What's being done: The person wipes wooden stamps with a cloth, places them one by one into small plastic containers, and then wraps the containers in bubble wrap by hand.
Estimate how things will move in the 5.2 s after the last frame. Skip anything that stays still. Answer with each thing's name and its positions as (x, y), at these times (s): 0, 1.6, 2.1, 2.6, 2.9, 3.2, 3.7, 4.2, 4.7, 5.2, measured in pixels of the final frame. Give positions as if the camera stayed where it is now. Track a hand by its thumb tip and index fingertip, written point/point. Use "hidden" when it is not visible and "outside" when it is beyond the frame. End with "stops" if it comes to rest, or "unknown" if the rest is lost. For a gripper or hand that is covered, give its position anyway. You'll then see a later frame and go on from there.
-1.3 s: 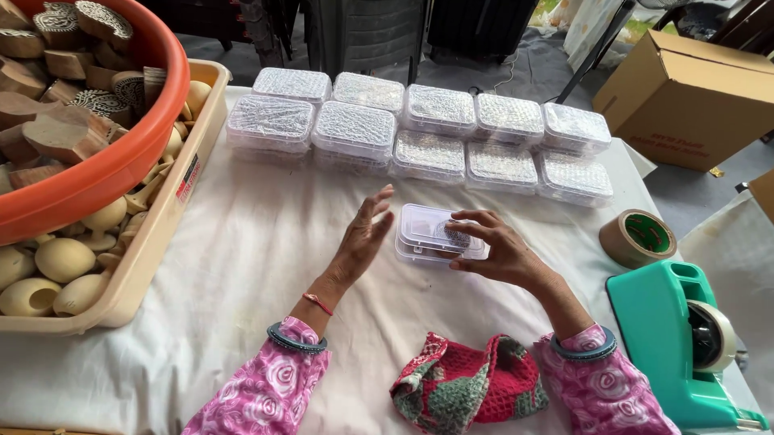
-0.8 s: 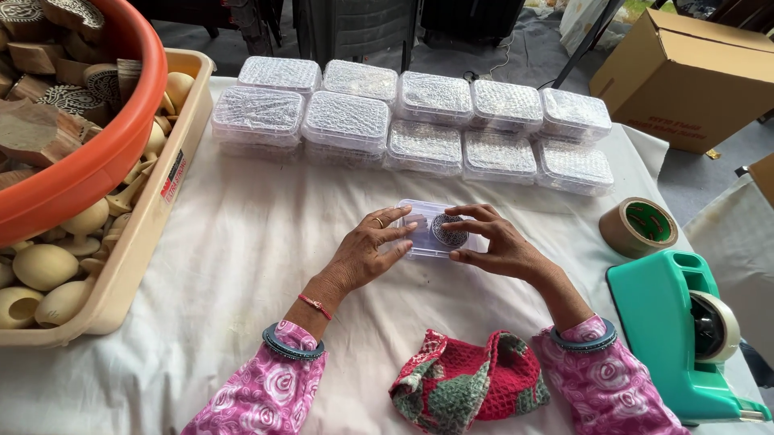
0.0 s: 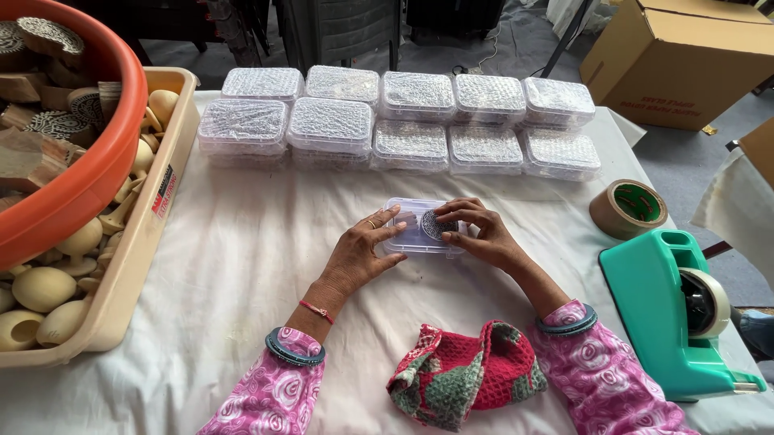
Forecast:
small clear lidded plastic container with a stamp: (424, 226) (424, 232) (404, 259) (423, 229) (416, 228) (420, 230) (457, 238) stops
clear bubble wrap sheet: hidden hidden outside outside outside outside (488, 248) (427, 211) (458, 234) (445, 230)
left hand: (405, 259)/(406, 227) (403, 258)/(401, 219) (357, 291)/(349, 248) outside outside outside (434, 176)/(420, 167) (386, 155)/(380, 152) (384, 265)/(383, 256) (319, 183)/(314, 197)
right hand: (444, 237)/(437, 220) (489, 403)/(477, 353) unknown

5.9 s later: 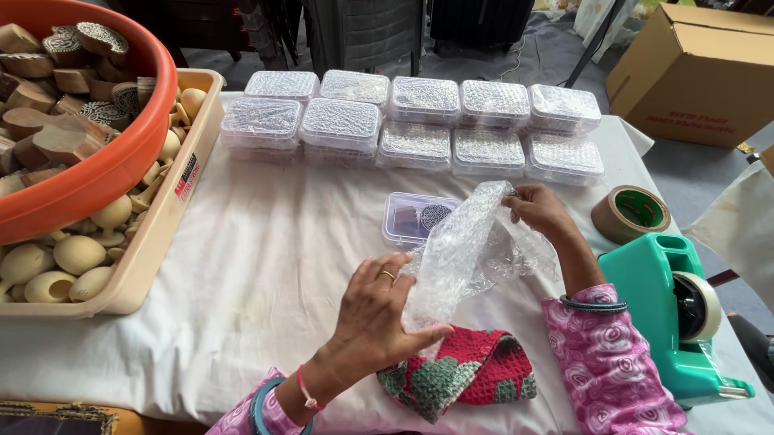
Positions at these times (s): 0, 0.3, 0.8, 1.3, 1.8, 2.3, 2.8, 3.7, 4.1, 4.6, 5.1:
small clear lidded plastic container with a stamp: (422, 220) (422, 220) (422, 220) (422, 220) (422, 220) (422, 220) (422, 220) (439, 218) (435, 217) (434, 220) (437, 212)
clear bubble wrap sheet: (469, 248) (437, 222) (431, 227) (438, 222) (443, 223) (453, 230) (446, 229) (443, 235) (441, 238) (437, 237) (436, 230)
left hand: (439, 322)/(410, 278) (359, 183)/(359, 180) (368, 164)/(360, 164) (379, 175)/(373, 167) (412, 252)/(413, 204) (412, 272)/(420, 196) (397, 276)/(419, 192) (436, 265)/(431, 192) (406, 210)/(405, 177) (422, 265)/(418, 185) (414, 202)/(404, 176)
right hand: (504, 200)/(504, 207) (513, 191)/(507, 189) (496, 228)/(483, 186) (496, 202)/(493, 206) (503, 205)/(492, 176) (529, 195)/(563, 162) (455, 214)/(444, 206) (450, 264)/(452, 187) (460, 217)/(457, 190) (454, 247)/(452, 191) (478, 217)/(465, 184)

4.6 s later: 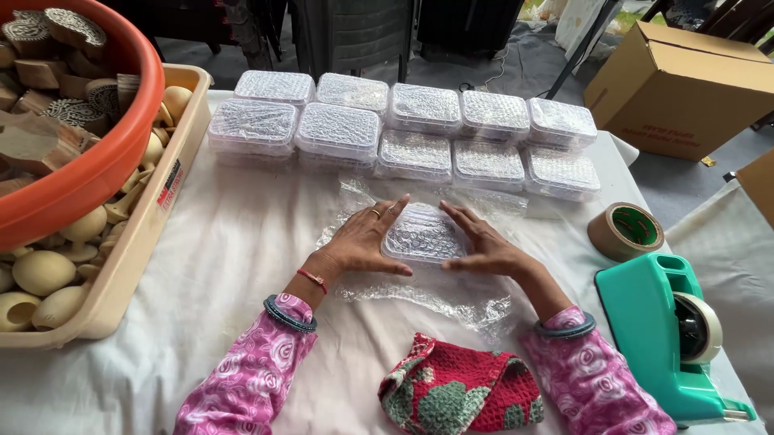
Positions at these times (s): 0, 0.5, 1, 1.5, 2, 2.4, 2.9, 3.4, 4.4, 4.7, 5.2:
clear bubble wrap sheet: (426, 250) (425, 244) (430, 239) (427, 234) (427, 243) (426, 236) (433, 241) (434, 244) (426, 226) (424, 224) (417, 229)
left hand: (410, 279)/(407, 195) (404, 216)/(392, 186) (331, 166)/(330, 173) (415, 245)/(416, 231) (408, 249)/(411, 231) (411, 239)/(408, 238) (415, 268)/(427, 215) (429, 267)/(431, 223) (380, 213)/(380, 218) (383, 217)/(376, 197) (412, 258)/(405, 240)
right hand: (443, 262)/(442, 202) (469, 232)/(455, 195) (518, 187)/(510, 198) (440, 315)/(434, 281) (423, 316)/(424, 293) (424, 280)/(432, 277) (402, 312)/(410, 297) (397, 319)/(411, 309) (432, 269)/(437, 227) (436, 260)/(440, 247) (446, 253)/(454, 250)

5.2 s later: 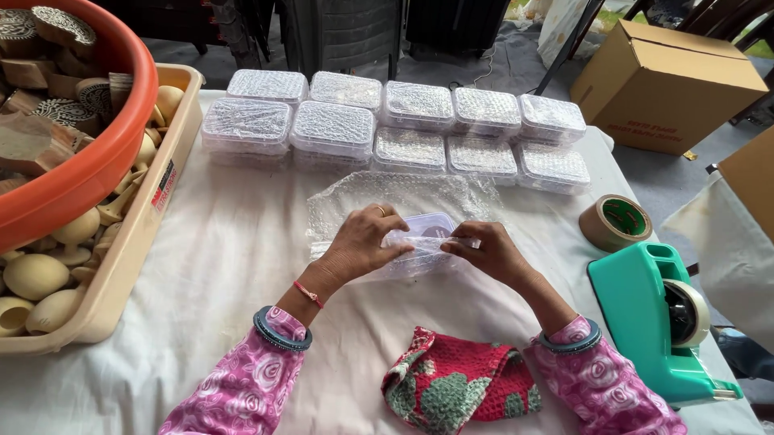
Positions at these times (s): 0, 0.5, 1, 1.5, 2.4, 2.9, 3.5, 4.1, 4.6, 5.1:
clear bubble wrap sheet: (414, 225) (418, 224) (411, 228) (410, 221) (391, 229) (398, 238) (403, 240) (405, 242) (400, 240) (407, 239)
left hand: (412, 253)/(404, 235) (398, 247)/(382, 260) (378, 225)/(342, 242) (343, 204)/(346, 197) (431, 277)/(428, 234) (414, 263)/(415, 238) (414, 264)/(413, 211) (412, 268)/(408, 244) (412, 267)/(407, 245) (357, 270)/(344, 264)
right hand: (444, 248)/(452, 244) (455, 246)/(460, 239) (445, 231)/(448, 230) (443, 233)/(451, 237) (420, 198)/(423, 195) (424, 238)/(418, 227) (419, 257)/(414, 233) (449, 262)/(445, 241) (441, 255)/(439, 217) (422, 267)/(413, 235)

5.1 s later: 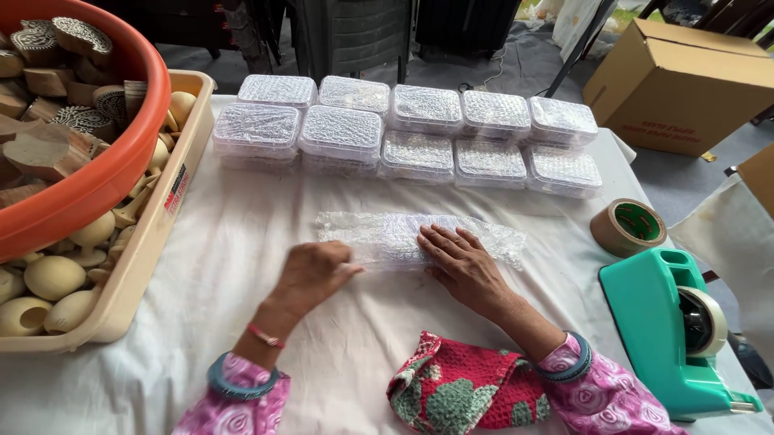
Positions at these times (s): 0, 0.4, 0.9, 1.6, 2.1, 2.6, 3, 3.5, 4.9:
strip of clear tape: hidden hidden hidden (713, 360) (714, 363) (728, 388) (719, 401) (711, 407) (423, 243)
left hand: (364, 272)/(351, 266) (415, 266)/(417, 233) (412, 270)/(416, 242) (402, 267)/(405, 243) (400, 267)/(403, 244) (398, 266)/(402, 242) (398, 265)/(402, 242) (402, 263)/(405, 240) (409, 263)/(410, 241)
right hand: (429, 269)/(420, 237) (430, 270)/(421, 236) (474, 298)/(468, 260) (734, 376)/(725, 371) (725, 379)/(715, 378) (751, 415)/(741, 422) (732, 424)/(722, 426) (714, 423)/(710, 425) (422, 236)/(440, 238)

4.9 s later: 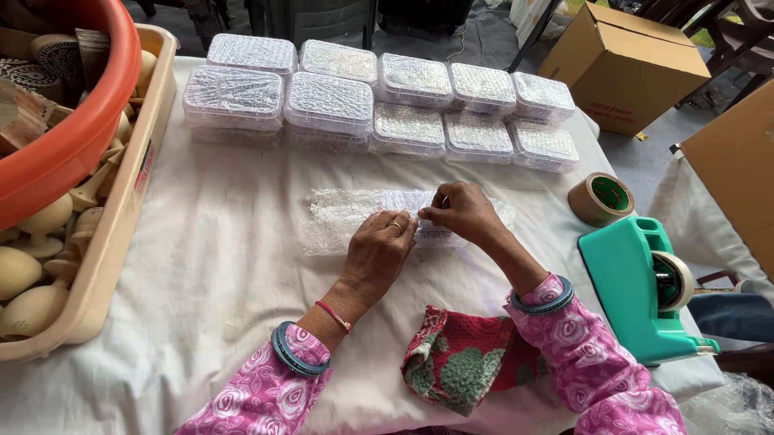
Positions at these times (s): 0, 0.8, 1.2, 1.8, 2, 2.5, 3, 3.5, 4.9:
left hand: (412, 241)/(414, 218) (414, 245)/(416, 219) (429, 244)/(424, 221) (469, 241)/(470, 202) (470, 242)/(471, 201) (470, 245)/(470, 195) (469, 245)/(472, 197) (469, 245)/(472, 198) (471, 250)/(471, 209)
right hand: (420, 214)/(436, 215) (442, 251)/(435, 223) (519, 195)/(517, 189) (506, 210)/(507, 186) (505, 220)/(509, 189) (494, 230)/(490, 212) (512, 234)/(509, 229) (478, 225)/(479, 206) (477, 223)/(472, 213)

